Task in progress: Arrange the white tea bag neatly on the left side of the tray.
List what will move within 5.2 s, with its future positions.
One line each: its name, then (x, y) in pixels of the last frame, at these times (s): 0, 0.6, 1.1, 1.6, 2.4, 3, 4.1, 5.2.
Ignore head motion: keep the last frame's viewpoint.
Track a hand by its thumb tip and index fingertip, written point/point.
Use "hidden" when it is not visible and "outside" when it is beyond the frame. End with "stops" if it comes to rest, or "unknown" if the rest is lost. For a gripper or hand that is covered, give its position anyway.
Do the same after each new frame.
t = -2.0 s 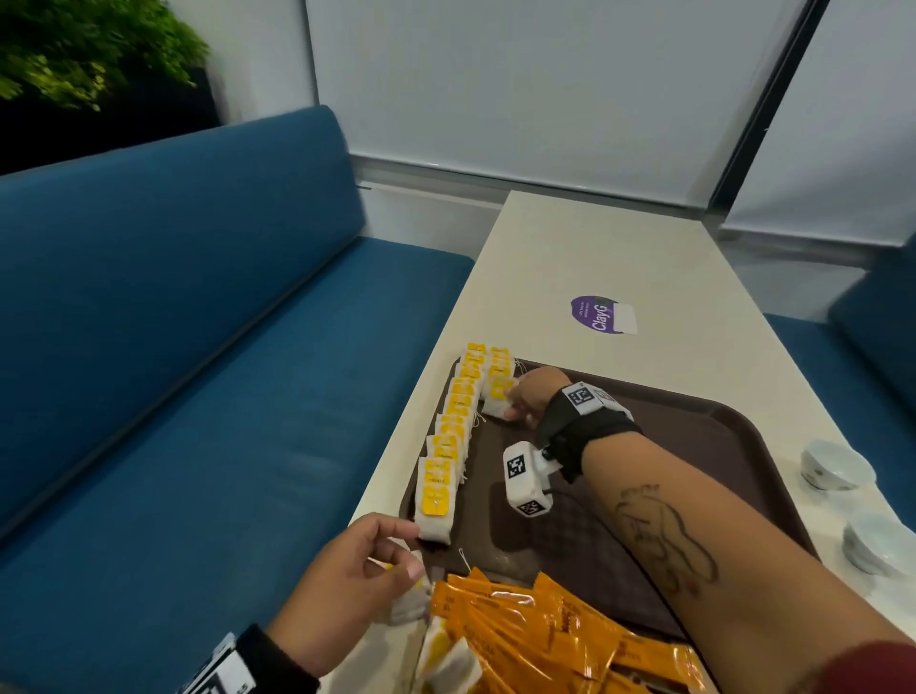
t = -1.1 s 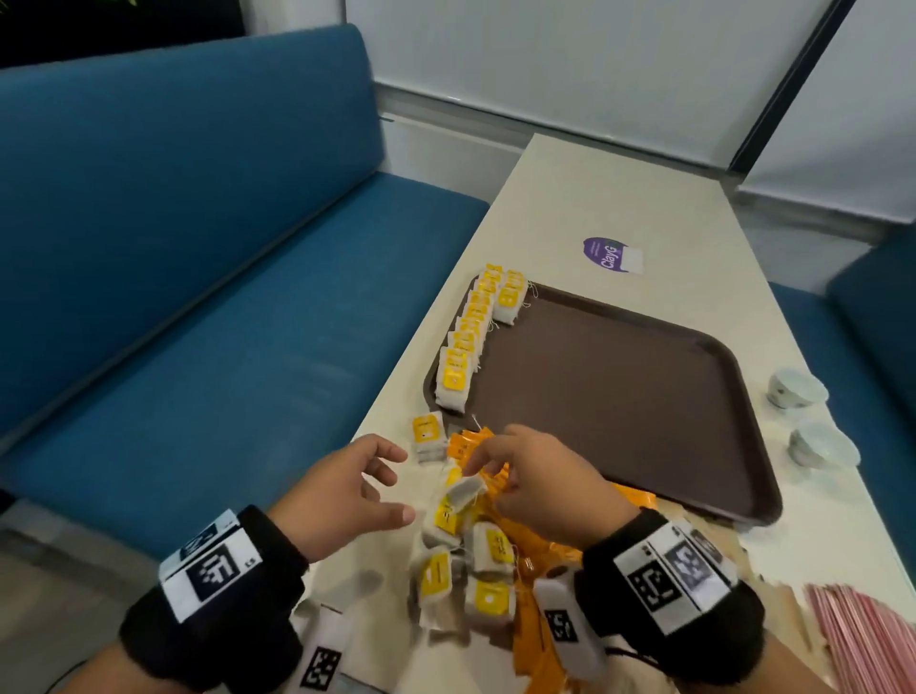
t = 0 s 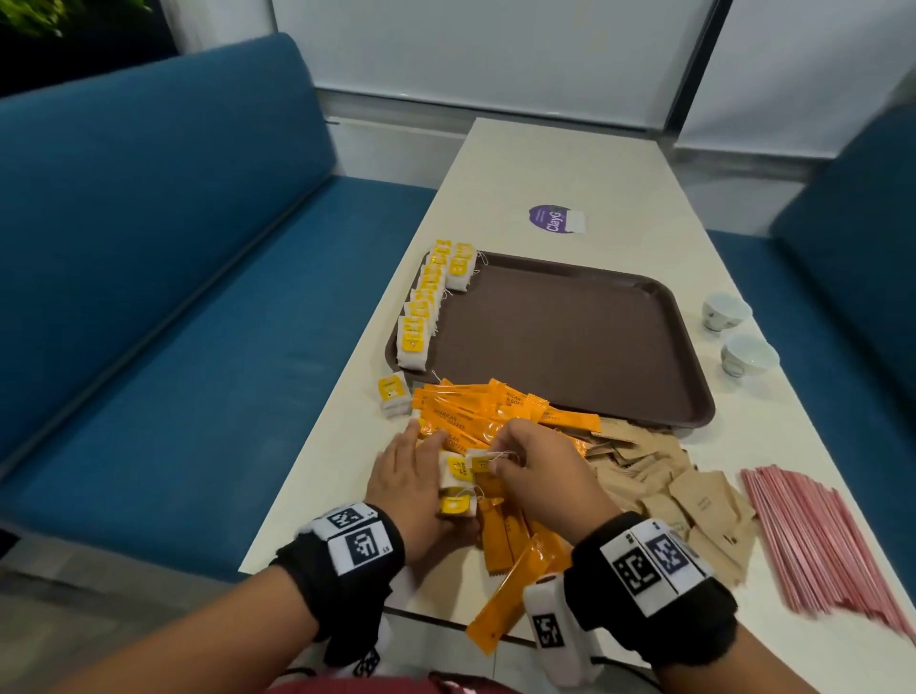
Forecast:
white tea bag with yellow tag: (487, 462) (482, 437) (468, 419) (480, 416) (502, 338) (460, 284) (457, 256) hidden
bunch of white tea bags with yellow tags: (457, 484) (438, 464) (439, 455) (427, 465) (412, 352) (416, 333) (422, 327) (418, 345)
white tea bag with yellow tag: hidden hidden hidden hidden hidden hidden (457, 302) (452, 270)
left hand: (470, 509)/(441, 415) (449, 501)/(428, 418) (457, 487)/(443, 426) (438, 490)/(428, 464) (431, 380)/(438, 365) (432, 348)/(435, 347) (449, 340)/(447, 321) (449, 361)/(440, 339)
right hand: (487, 453)/(484, 452) (480, 428)/(479, 430) (465, 424)/(470, 423) (481, 413)/(483, 415) (512, 333)/(512, 331) (466, 283)/(467, 275) (460, 306)/(470, 309) (451, 254)/(461, 269)

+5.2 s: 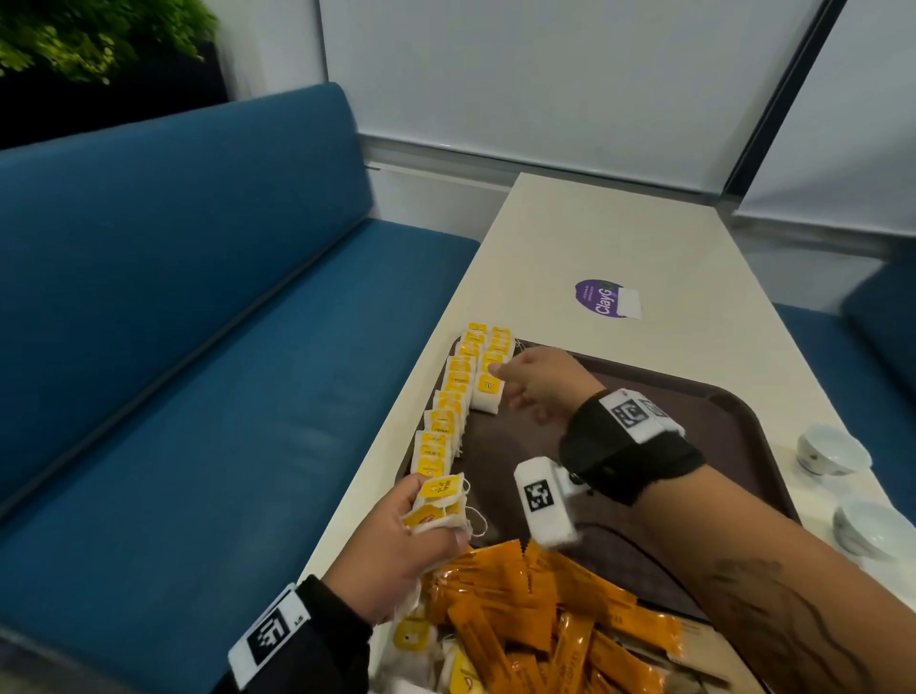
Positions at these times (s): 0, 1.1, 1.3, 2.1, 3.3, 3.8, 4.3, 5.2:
bunch of white tea bags with yellow tags: (437, 507) (453, 521) (437, 512) (433, 504) (435, 513) (422, 511) (422, 511) (450, 565)
white tea bag with yellow tag: hidden (506, 420) (508, 393) (487, 399) (488, 402) hidden hidden hidden
white tea bag with yellow tag: hidden hidden hidden hidden (519, 431) (501, 408) (484, 411) (484, 411)
left hand: (476, 531)/(465, 495) (492, 543)/(479, 513) (476, 523)/(461, 500) (471, 510)/(453, 489) (477, 511)/(463, 492) (464, 517)/(461, 496) (470, 507)/(469, 479) (465, 481)/(510, 502)
right hand: (486, 364)/(498, 382) (514, 415)/(524, 410) (516, 388)/(514, 378) (487, 380)/(497, 389) (537, 421)/(535, 427) (512, 403)/(512, 406) (500, 390)/(508, 393) (458, 607)/(429, 543)

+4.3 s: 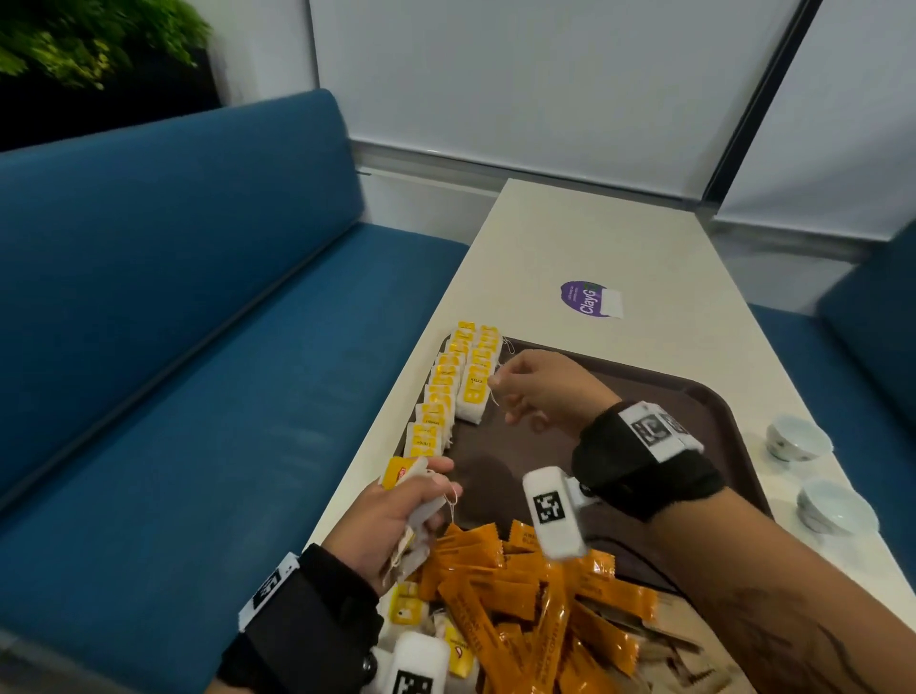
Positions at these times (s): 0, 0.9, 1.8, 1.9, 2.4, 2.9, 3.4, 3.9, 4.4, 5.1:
bunch of white tea bags with yellow tags: (415, 494) (441, 545) (421, 525) (421, 525) (421, 523) (463, 559) (453, 576) (428, 548) (394, 532) (427, 522)
white tea bag with yellow tag: hidden hidden hidden hidden hidden (470, 506) (493, 530) (482, 485) (477, 421) (470, 422)
left hand: (460, 488)/(459, 464) (456, 467)/(498, 486) (432, 460)/(451, 470) (432, 462)/(451, 470) (451, 488)/(461, 481) (516, 537)/(514, 509) (494, 525)/(497, 513) (468, 494)/(470, 492) (418, 485)/(425, 478) (439, 523)/(456, 470)
right hand: (488, 381)/(496, 385) (449, 577)/(422, 519) (487, 399)/(489, 401) (482, 404)/(482, 407) (479, 391)/(487, 400) (472, 507)/(468, 490) (510, 510)/(510, 515) (485, 479)/(497, 474) (474, 398)/(482, 400) (487, 413)/(489, 409)

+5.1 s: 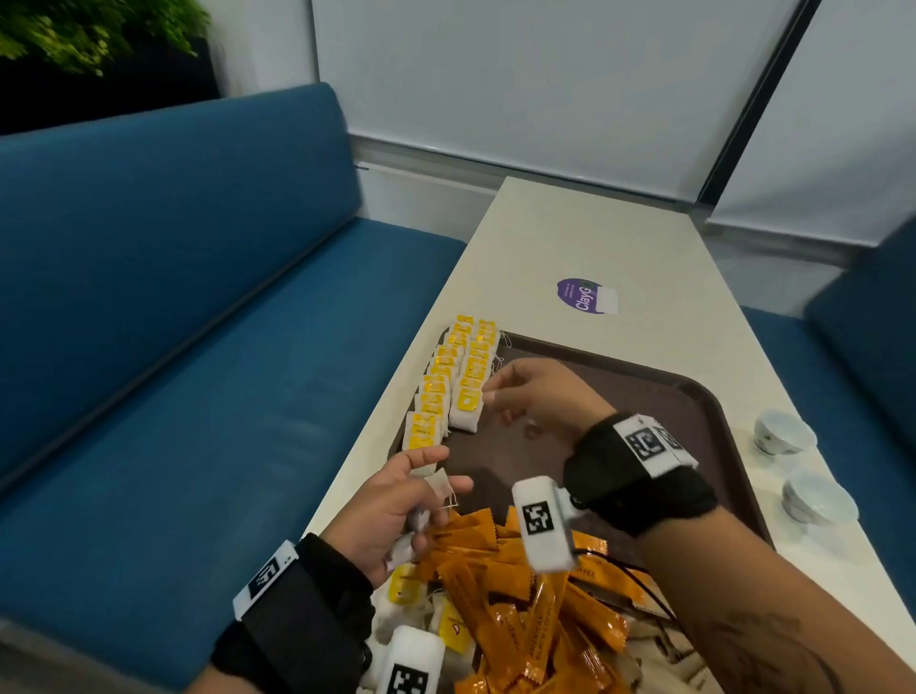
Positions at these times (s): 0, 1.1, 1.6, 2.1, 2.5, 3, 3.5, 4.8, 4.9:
white tea bag with yellow tag: hidden (476, 484) (473, 414) (462, 418) (465, 421) (465, 421) hidden hidden hidden
white tea bag with yellow tag: hidden hidden (402, 525) (411, 521) (436, 494) (484, 487) (477, 428) (461, 431) (461, 431)
bunch of white tea bags with yellow tags: hidden hidden hidden hidden hidden hidden (427, 621) (448, 620) (450, 618)
left hand: (437, 505)/(454, 455) (468, 478)/(472, 479) (419, 487)/(423, 448) (407, 517)/(424, 443) (429, 517)/(448, 430) (480, 505)/(479, 482) (418, 506)/(420, 484) (422, 602)/(423, 518) (420, 607)/(420, 528)
right hand: (484, 400)/(486, 397) (478, 477)/(482, 479) (472, 384)/(476, 388) (456, 393)/(469, 393) (454, 439)/(472, 454) (492, 474)/(498, 480) (489, 419)/(492, 414) (460, 541)/(420, 509) (472, 537)/(430, 507)

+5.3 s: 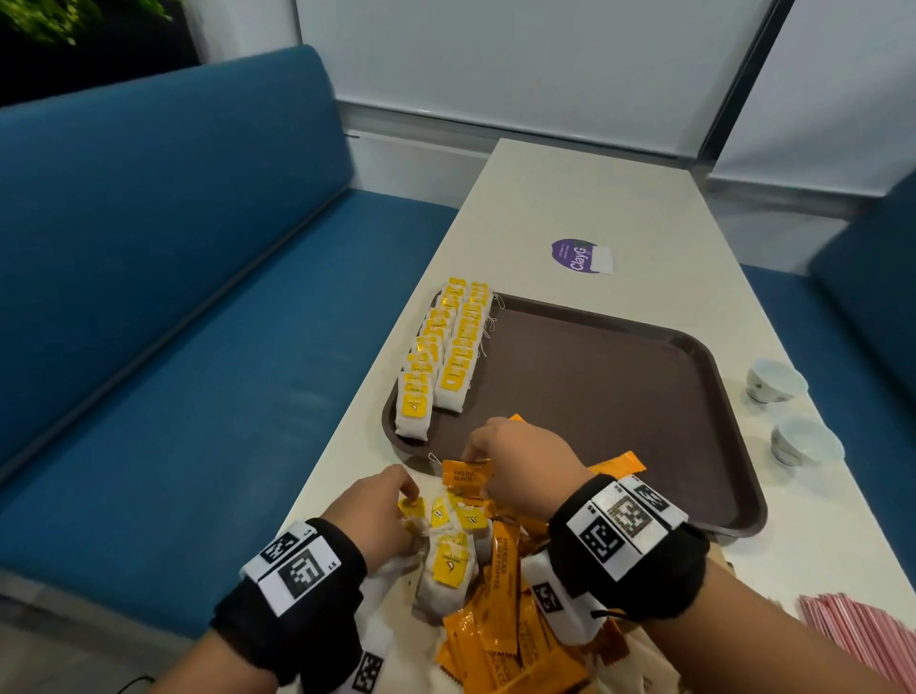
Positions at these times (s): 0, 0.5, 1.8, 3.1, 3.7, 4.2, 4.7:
bunch of white tea bags with yellow tags: (445, 551) (458, 547) (438, 513) (454, 439) (434, 478) (396, 458) (394, 462)
white tea bag with yellow tag: hidden hidden hidden (476, 406) (453, 432) (463, 390) (456, 404)
orange stick sachet: (615, 467) (602, 447) stops
left hand: (416, 528)/(417, 490) (451, 590)/(461, 474) (420, 511)/(424, 511) (456, 399)/(475, 386) (465, 461)/(461, 424) (416, 453)/(423, 425) (416, 458)/(421, 431)
right hand: (490, 472)/(459, 458) (493, 468)/(464, 457) (455, 460)/(456, 446) (466, 401)/(447, 380) (455, 429)/(465, 435) (475, 372)/(474, 379) (455, 399)/(462, 391)

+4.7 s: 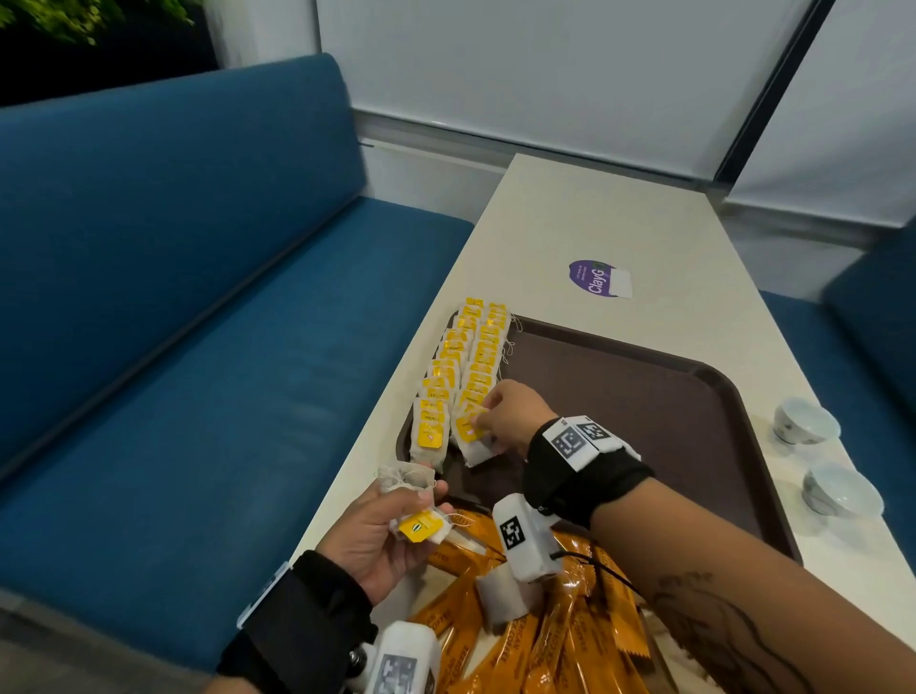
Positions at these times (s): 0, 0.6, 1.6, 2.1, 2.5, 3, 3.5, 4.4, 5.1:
bunch of white tea bags with yellow tags: (414, 505) (421, 509) (417, 506) (414, 515) (410, 500) (402, 498) (397, 496) (395, 500) (399, 488)
white tea bag with yellow tag: (505, 594) (505, 594) (510, 593) (507, 551) (497, 447) (465, 442) (467, 422) hidden (463, 439)
left hand: (435, 499)/(439, 466) (442, 504)/(444, 474) (438, 496)/(440, 471) (436, 511)/(439, 484) (427, 489)/(435, 476) (417, 488)/(428, 472) (413, 485)/(422, 467) (411, 491)/(422, 476) (411, 469)/(423, 461)
right hand: (472, 429)/(481, 421) (469, 462)/(479, 425) (515, 569)/(503, 533) (506, 540)/(503, 525) (517, 459)/(488, 445) (464, 437)/(474, 449) (478, 415)/(477, 417) (431, 437)/(426, 395) (427, 430)/(452, 428)

